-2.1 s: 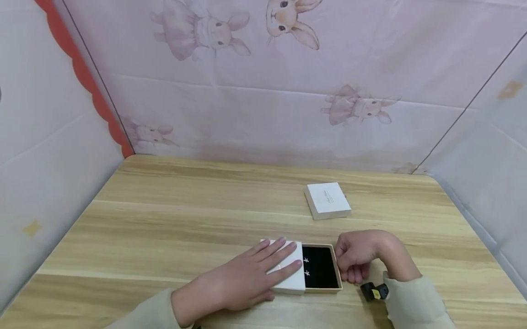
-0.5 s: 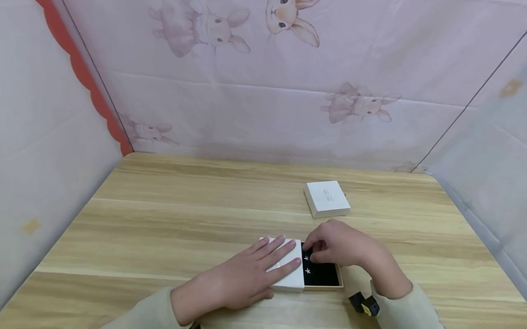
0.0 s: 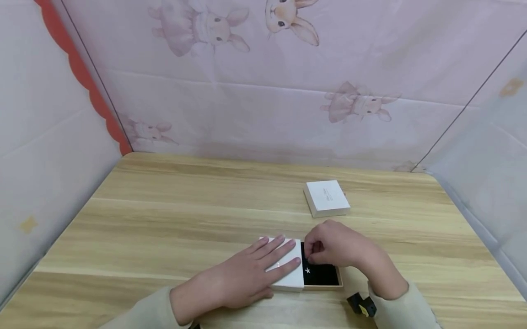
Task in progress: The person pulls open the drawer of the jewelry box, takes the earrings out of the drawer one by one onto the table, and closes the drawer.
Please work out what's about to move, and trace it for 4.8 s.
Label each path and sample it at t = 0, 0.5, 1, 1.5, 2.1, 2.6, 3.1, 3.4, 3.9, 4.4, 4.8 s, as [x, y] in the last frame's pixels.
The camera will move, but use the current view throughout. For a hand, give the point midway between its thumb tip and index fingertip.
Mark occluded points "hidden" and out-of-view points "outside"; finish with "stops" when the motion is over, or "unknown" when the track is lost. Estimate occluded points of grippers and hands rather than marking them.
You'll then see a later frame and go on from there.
silver star earring: [308, 258] [309, 256] [328, 247] [338, 247] [341, 252] [341, 253] [340, 253] [340, 253] hidden hidden hidden
right hand: [307, 260] [310, 256] [326, 244] [337, 244] [339, 250] [341, 253] [342, 249] [339, 242] [310, 255] [302, 268] [305, 271]

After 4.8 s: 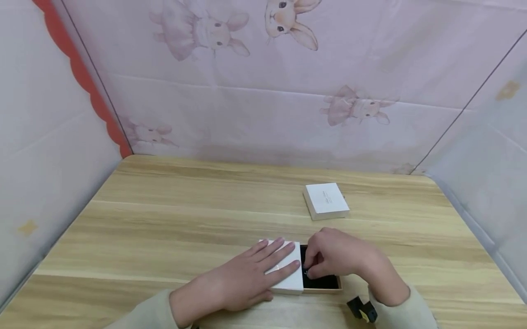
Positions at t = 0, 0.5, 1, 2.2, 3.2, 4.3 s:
silver star earring: [306, 272] [308, 275] hidden hidden [319, 264] [333, 258]
right hand: [305, 274] [308, 273] [310, 273] [312, 270] [319, 260] [333, 255]

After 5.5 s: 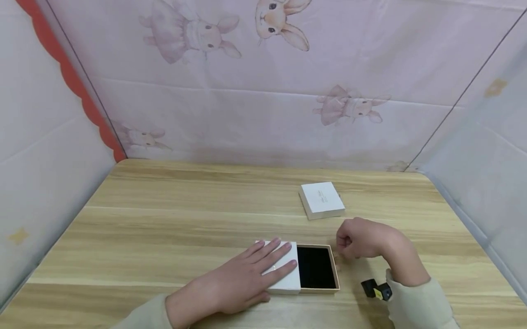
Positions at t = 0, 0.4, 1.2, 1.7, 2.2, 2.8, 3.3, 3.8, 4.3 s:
right hand: [343, 253] [344, 255] [347, 261] [345, 264] [340, 269] [339, 272] [338, 273] stops

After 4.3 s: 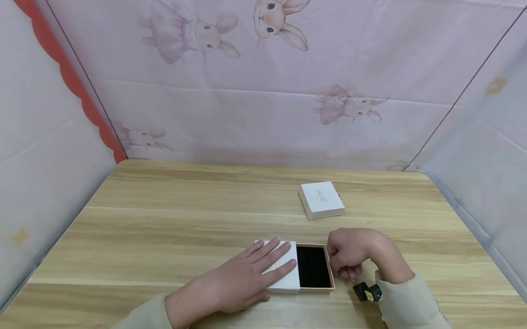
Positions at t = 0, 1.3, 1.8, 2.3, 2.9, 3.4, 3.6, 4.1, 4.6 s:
black-lined jewelry box drawer: [312, 268] [308, 267] [308, 267] [307, 267] [306, 267] [304, 267] stops
right hand: [334, 271] [325, 270] [323, 270] [321, 268] [318, 269] [312, 272] [307, 273] stops

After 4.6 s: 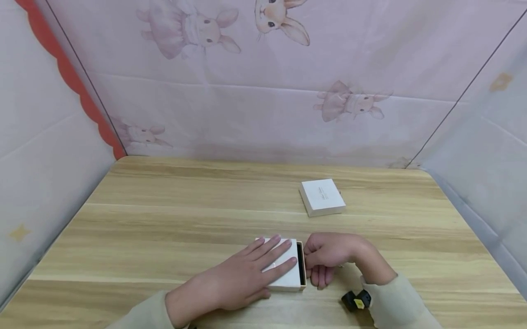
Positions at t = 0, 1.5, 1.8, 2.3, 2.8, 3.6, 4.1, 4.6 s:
right hand: [304, 271] [300, 271] [299, 270] [297, 270] [298, 269] [312, 209] [332, 171] [327, 183]

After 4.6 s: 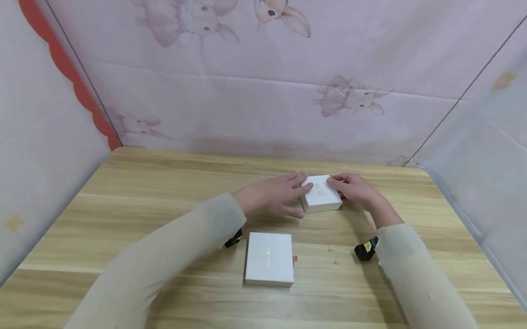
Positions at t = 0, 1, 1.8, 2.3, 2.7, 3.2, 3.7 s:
small white jewelry box: [319, 193] [291, 197] [268, 205] [263, 209] stops
left hand: [305, 199] [286, 201] [268, 207] [267, 209] unknown
right hand: [324, 179] [297, 195] [275, 202] [271, 207] [275, 211] stops

